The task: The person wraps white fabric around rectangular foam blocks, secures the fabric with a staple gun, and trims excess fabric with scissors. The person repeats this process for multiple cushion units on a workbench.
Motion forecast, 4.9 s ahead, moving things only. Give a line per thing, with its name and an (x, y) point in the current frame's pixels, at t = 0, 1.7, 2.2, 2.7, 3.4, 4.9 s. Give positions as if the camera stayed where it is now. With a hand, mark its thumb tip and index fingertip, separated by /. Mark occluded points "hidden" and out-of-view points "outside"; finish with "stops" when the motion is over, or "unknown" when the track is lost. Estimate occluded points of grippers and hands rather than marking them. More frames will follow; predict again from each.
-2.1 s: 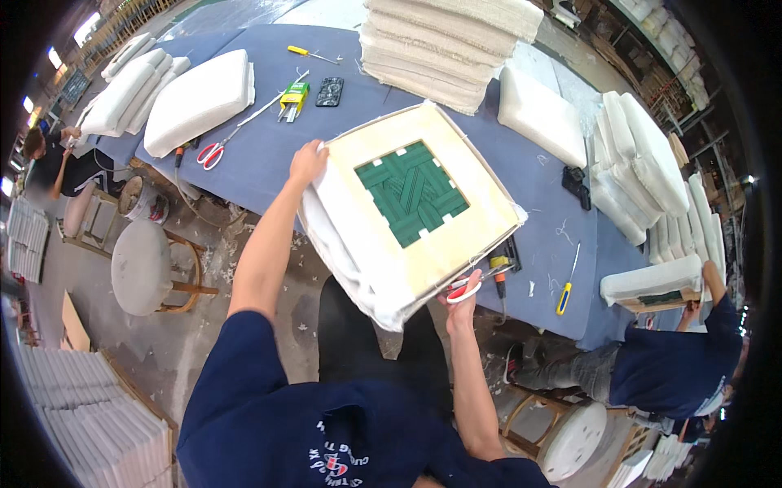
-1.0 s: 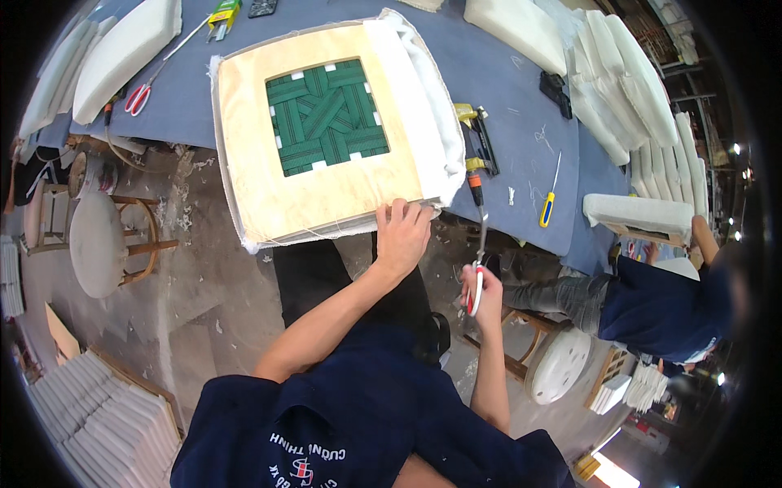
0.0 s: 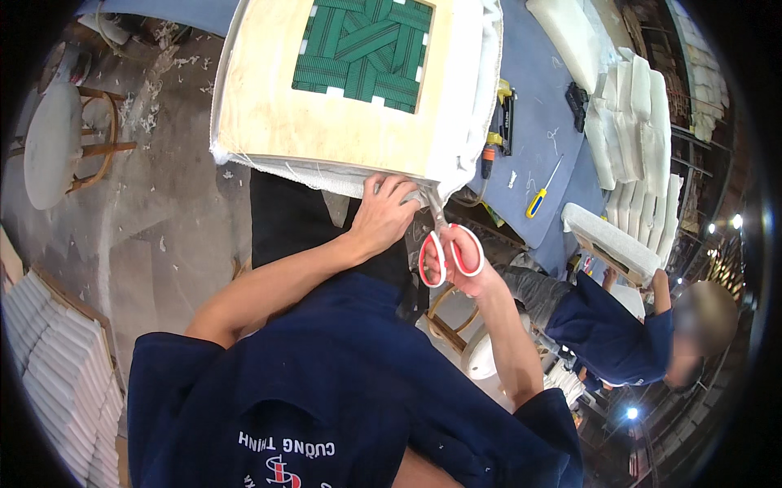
white fabric seat cushion with wooden frame and green webbing: (357, 71) (358, 73) (359, 74) (359, 83) (372, 63) (403, 75)
red and white handled scissors: (445, 238) (437, 241) (436, 239) (434, 240) (421, 233) (540, 167)
left hand: (410, 213)/(416, 206) (407, 211)/(412, 205) (412, 201)/(413, 194) (410, 193)/(412, 186) (394, 185)/(401, 174) (382, 160)/(377, 154)
right hand: (441, 227)/(433, 256) (434, 225)/(424, 257) (432, 222)/(424, 253) (428, 220)/(425, 250) (418, 213)/(418, 241) (531, 174)/(543, 174)

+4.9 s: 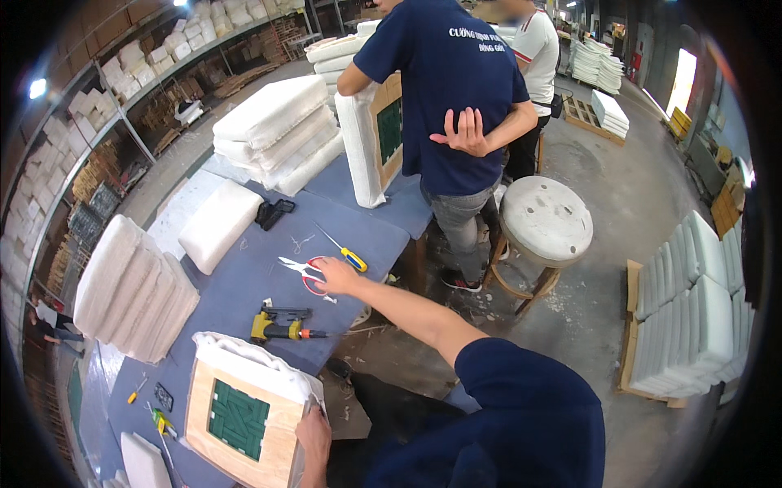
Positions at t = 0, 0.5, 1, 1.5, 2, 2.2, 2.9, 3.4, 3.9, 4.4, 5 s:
white fabric seat cushion with wooden frame and green webbing: (254, 409) (252, 422) (151, 369) (117, 289) (109, 284) (107, 283) (106, 281) (103, 286) (99, 292) (103, 303) (112, 313)
left hand: (315, 417)/(313, 417) outside (110, 406)/(81, 398) (111, 291)/(86, 261) (109, 285)/(91, 261) (111, 281)/(95, 261) (105, 280)/(96, 267) (97, 283)/(94, 279) (112, 299)/(105, 292) (133, 305)/(126, 295) (144, 309)/(143, 305)
right hand: (310, 290)/(309, 274) (386, 380)/(384, 375) (270, 370)/(258, 353) (145, 272)/(135, 264) (94, 261)/(96, 259) (90, 254)/(98, 261) (91, 254)/(98, 263) (95, 264)/(87, 262) (91, 268)/(92, 275) (93, 268)/(100, 271) (112, 269)/(103, 272)

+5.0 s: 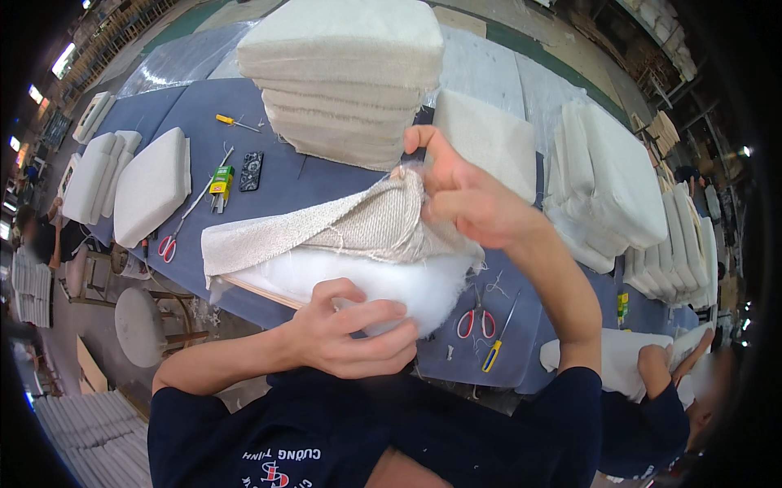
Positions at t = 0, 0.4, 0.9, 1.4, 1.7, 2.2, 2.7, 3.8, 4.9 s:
white fabric seat cushion with wooden frame and green webbing: (345, 256) (337, 259) (332, 244) (340, 191) (368, 238) (408, 260) (408, 239) (364, 206) (314, 256)
left hand: (393, 338)/(400, 348) (391, 338)/(401, 346) (384, 307)/(399, 314) (362, 194)/(378, 114) (376, 254)/(421, 196) (443, 225)/(463, 214) (413, 202)/(434, 181) (335, 237)/(294, 136) (378, 303)/(324, 185)
right hand: (422, 216)/(395, 143) (422, 226)/(393, 148) (392, 208)/(392, 156) (392, 221)/(390, 210) (457, 222)/(422, 231) (464, 275)/(434, 267) (431, 268)/(397, 263) (426, 289)/(429, 282) (378, 259)/(403, 264)

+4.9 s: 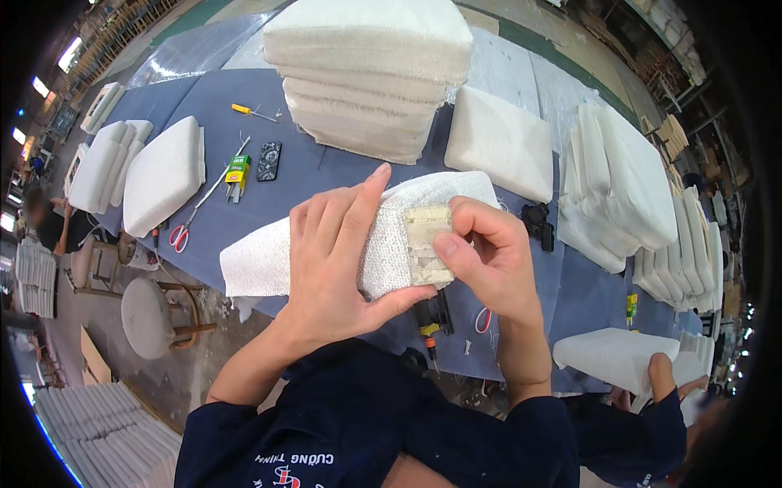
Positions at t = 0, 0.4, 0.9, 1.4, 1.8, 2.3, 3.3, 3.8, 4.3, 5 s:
white fabric seat cushion with wooden frame and green webbing: (364, 242) (370, 219) (362, 185) (375, 228) (371, 227) (261, 259) (415, 221) (429, 221) (433, 224) (434, 255)
yellow and black staple gun: (431, 317) (431, 317) (428, 301) (441, 319) (392, 296) (422, 320) (433, 347) stops
small flat beige block: (428, 244) (501, 211) (470, 300) stops
left hand: (424, 292)/(381, 168) (410, 249)/(406, 174) (348, 160)/(372, 122) (361, 206)/(401, 163) (322, 221)/(359, 170) (328, 207)/(327, 145) (401, 201)/(423, 152) (412, 213)/(437, 151) (423, 215)/(434, 155) (447, 308)/(468, 316)
right hand: (432, 245)/(454, 251) (492, 216)/(487, 229) (410, 309)/(429, 287) (389, 297)/(400, 279) (353, 298)/(367, 268) (408, 321)/(424, 305) (426, 160)/(430, 157) (447, 173)/(455, 163) (465, 218)/(459, 186) (468, 197)/(451, 168)

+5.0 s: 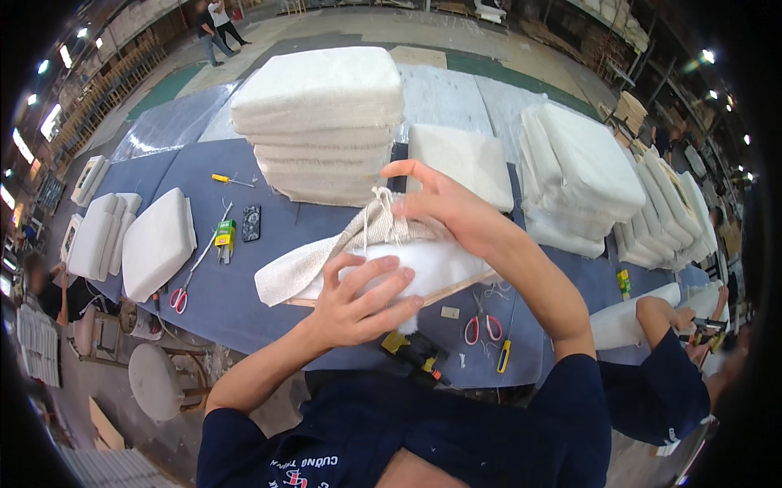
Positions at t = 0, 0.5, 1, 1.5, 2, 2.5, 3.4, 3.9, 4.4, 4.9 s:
white fabric seat cushion with wooden frame and green webbing: (379, 259) (378, 253) (382, 229) (424, 279) (424, 277) (382, 245) (326, 263) (353, 273) (364, 272) (353, 224)
small flat beige block: (450, 312) (450, 312) (450, 312) (450, 312) (450, 312) (450, 312) (461, 257) (392, 264) (396, 261) (457, 263)
left hand: (404, 304)/(417, 302) (407, 278)/(408, 257) (393, 230)/(408, 177) (433, 296)/(454, 240) (419, 298)/(433, 272) (372, 268)/(340, 196) (367, 282)/(297, 220) (407, 290)/(354, 222) (412, 295)/(363, 217) (350, 220)/(338, 185)
right hand: (393, 208)/(382, 191) (404, 211)/(413, 187) (428, 258)/(427, 239) (474, 281)/(454, 288) (465, 293)/(439, 310) (412, 262)/(391, 291) (448, 245)/(456, 262) (364, 228)/(403, 258) (371, 229)/(404, 254) (470, 250)/(458, 261)

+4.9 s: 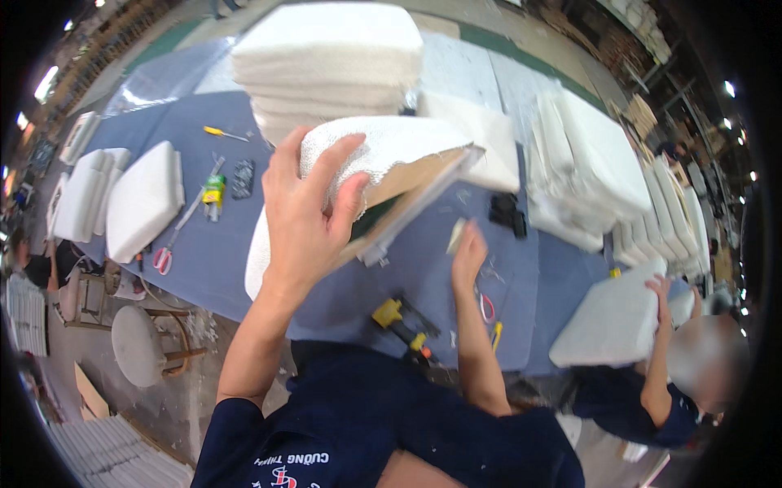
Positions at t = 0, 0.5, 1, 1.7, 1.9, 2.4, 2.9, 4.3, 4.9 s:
white fabric seat cushion with wooden frame and green webbing: (360, 189) (336, 193) (350, 198) (293, 223) (275, 234) (308, 272) (322, 267) (338, 266) (325, 276)
yellow and black staple gun: (404, 325) (399, 316) (363, 257) (389, 293) (406, 303) (424, 286) (424, 286) (395, 296) (403, 298)
left hand: (357, 183)/(347, 142) (292, 143)/(289, 116) (304, 184)/(308, 144) (222, 249)/(216, 190) (302, 230)/(286, 164) (347, 278)/(360, 240) (356, 295)/(350, 278) (351, 228)/(377, 212) (360, 247)/(375, 221)
right hand: (473, 224)/(459, 234) (391, 330)/(399, 300) (343, 269)/(345, 241) (380, 304)/(391, 273) (391, 312)/(400, 295) (397, 253)/(374, 258) (391, 275)/(367, 260) (356, 301)/(350, 281) (386, 308)/(409, 283)

